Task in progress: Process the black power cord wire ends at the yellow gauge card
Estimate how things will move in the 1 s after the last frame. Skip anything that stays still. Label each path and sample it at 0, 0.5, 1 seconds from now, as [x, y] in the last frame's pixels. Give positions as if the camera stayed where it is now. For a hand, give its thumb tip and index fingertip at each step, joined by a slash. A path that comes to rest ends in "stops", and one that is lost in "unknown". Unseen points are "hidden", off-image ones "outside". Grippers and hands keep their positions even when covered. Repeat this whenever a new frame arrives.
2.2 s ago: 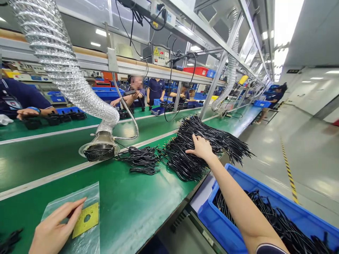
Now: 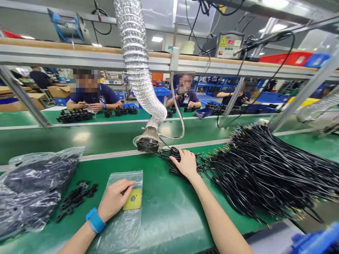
left hand: [133, 185]/[137, 184] [132, 184]/[137, 184] [97, 183]/[97, 184]
right hand: [171, 156]/[179, 149] [179, 154]/[179, 152] unknown

